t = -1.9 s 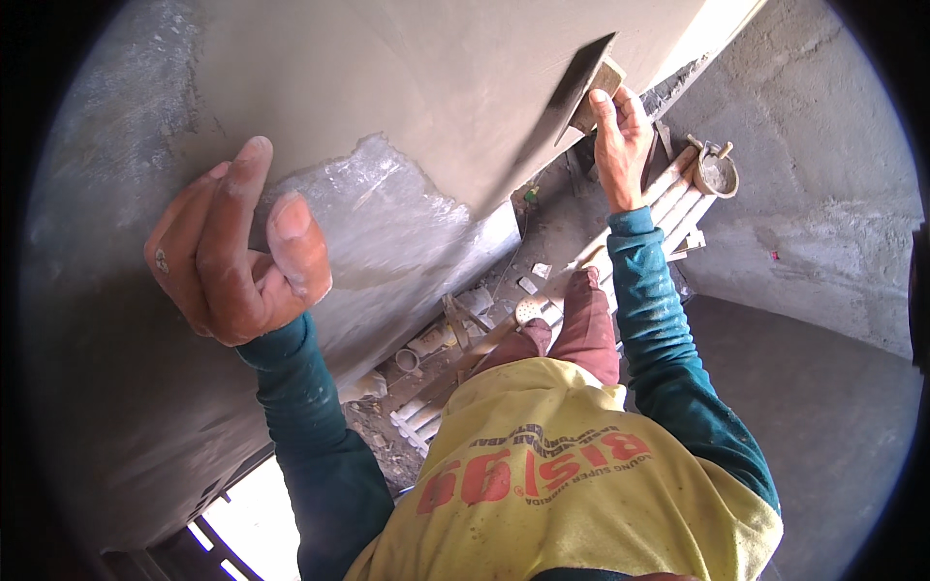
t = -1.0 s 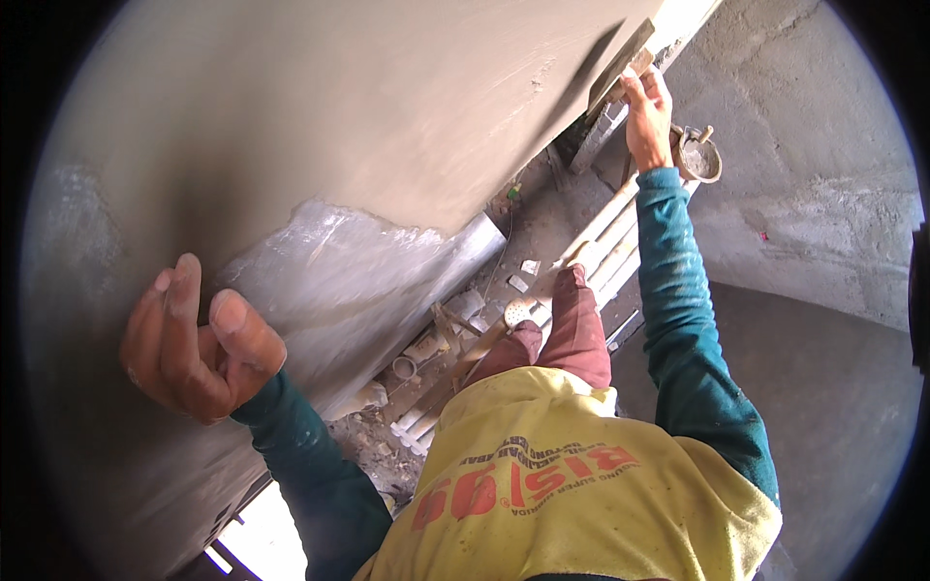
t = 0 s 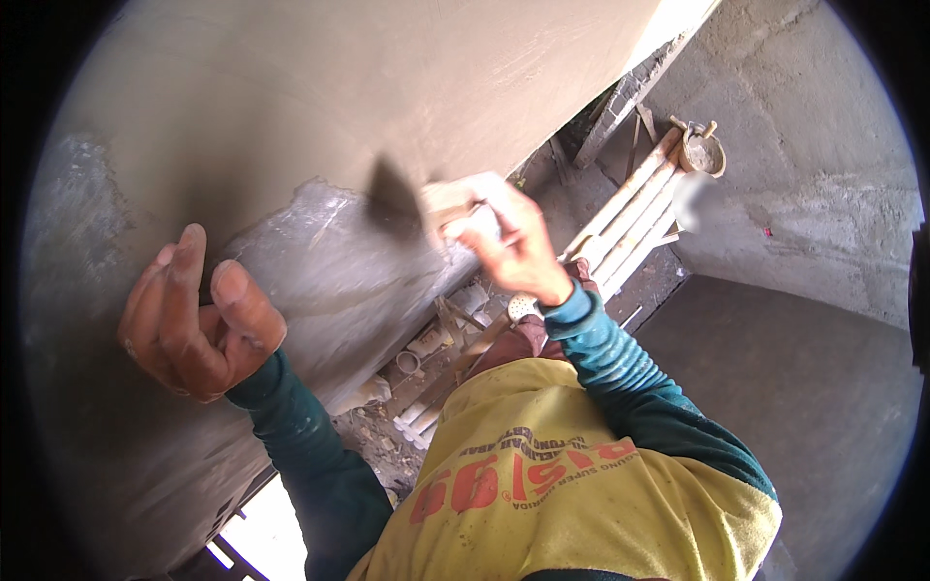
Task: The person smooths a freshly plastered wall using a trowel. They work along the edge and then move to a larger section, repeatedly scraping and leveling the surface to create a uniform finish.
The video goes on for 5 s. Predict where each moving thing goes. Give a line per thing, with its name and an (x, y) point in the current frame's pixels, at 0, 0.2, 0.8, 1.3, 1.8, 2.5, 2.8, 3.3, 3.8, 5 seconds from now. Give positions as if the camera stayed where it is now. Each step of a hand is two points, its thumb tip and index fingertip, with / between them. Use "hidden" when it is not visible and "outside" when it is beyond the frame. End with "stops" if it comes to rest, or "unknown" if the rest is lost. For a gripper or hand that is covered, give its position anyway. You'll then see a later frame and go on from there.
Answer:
steel plastering trowel with wooden handle: (442, 215) (572, 110) (504, 92) (625, 110) outside outside hidden hidden outside (641, 201)
left hand: (219, 265)/(194, 242) (218, 261)/(188, 234) (230, 269)/(201, 236) (242, 260)/(219, 226) (251, 254)/(229, 223) (253, 257)/(230, 225) (254, 255)/(230, 227) (266, 238)/(238, 207) (264, 237)/(237, 208) unknown
right hand: (454, 222)/(456, 189) (572, 120)/(570, 97) (505, 121)/(512, 92) (645, 120)/(629, 90) unknown

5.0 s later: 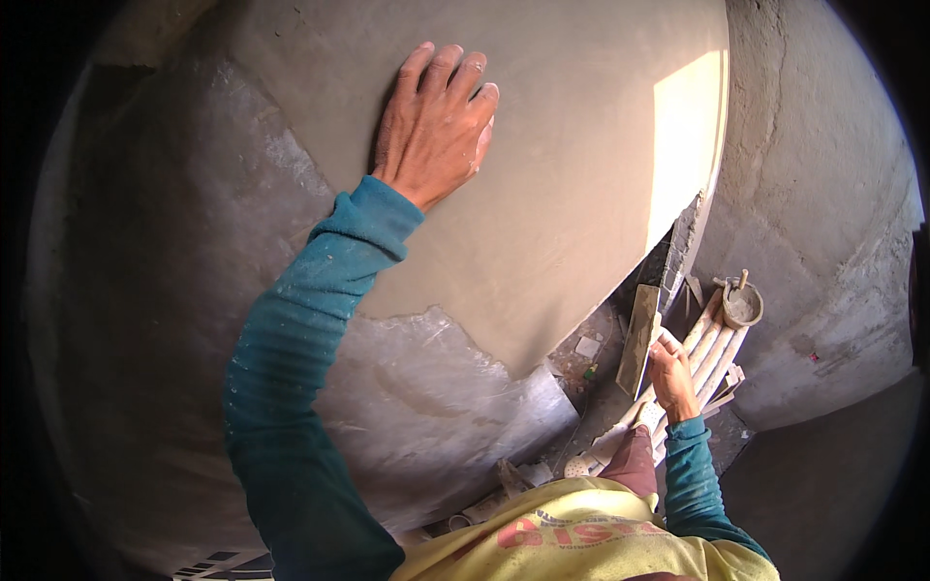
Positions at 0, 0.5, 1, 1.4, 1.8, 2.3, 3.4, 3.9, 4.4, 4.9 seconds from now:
steel plastering trowel with wooden handle: (639, 341) (639, 344) (639, 349) (643, 352) (642, 292) (524, 149) (496, 98) (585, 89) (467, 140) (576, 177)
left hand: (481, 116)/(489, 92) (489, 102)/(490, 88) (509, 124)/(502, 114) (510, 264)/(499, 257) (455, 316)/(438, 293) (354, 251)/(342, 230) (361, 248)/(359, 231) stops
right hand: (650, 342)/(641, 327) (649, 346)/(640, 333) (650, 349)/(641, 338) (652, 356)/(643, 339) (655, 297)/(648, 270) (568, 150)/(531, 125) (509, 115)/(518, 83) (588, 83)/(585, 66) (489, 166)/(499, 127) (585, 172)/(576, 159)

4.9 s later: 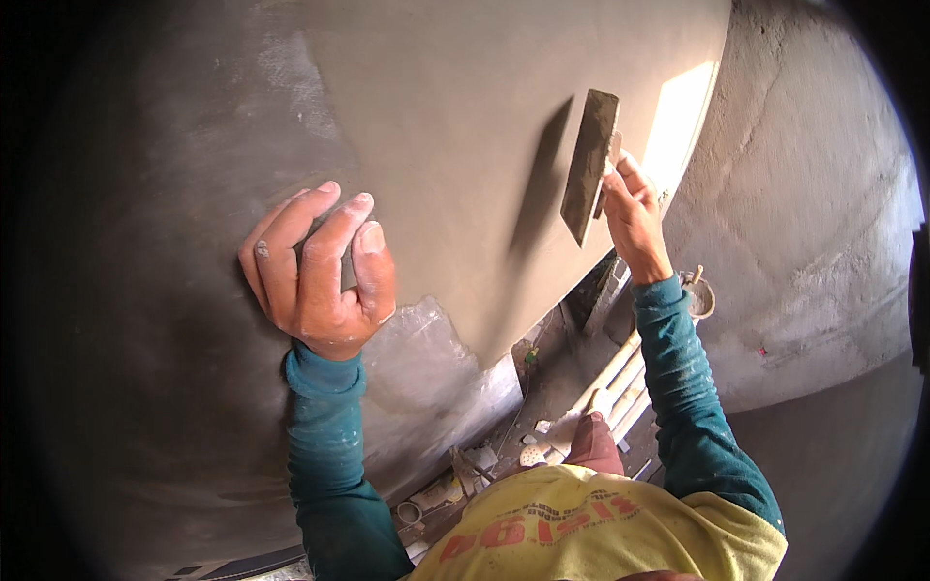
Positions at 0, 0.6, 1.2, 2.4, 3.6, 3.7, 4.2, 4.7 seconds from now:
steel plastering trowel with wooden handle: (591, 166) (470, 212) (600, 153) (577, 185) (546, 196) (477, 253) (525, 238) (424, 164)
left hand: (361, 219)/(361, 199) (356, 225)/(356, 206) (366, 221)/(365, 205) (362, 213)/(361, 200) (331, 280)/(326, 219) (333, 275)/(329, 218) (335, 272)/(334, 204) (322, 333)/(318, 225)
right hand: (605, 162)/(591, 147) (493, 225)/(510, 190) (612, 150)/(604, 154) (589, 180)/(576, 169) (557, 196)/(562, 174) (490, 275)/(502, 244) (532, 241)/(522, 214) (437, 219)/(456, 187)

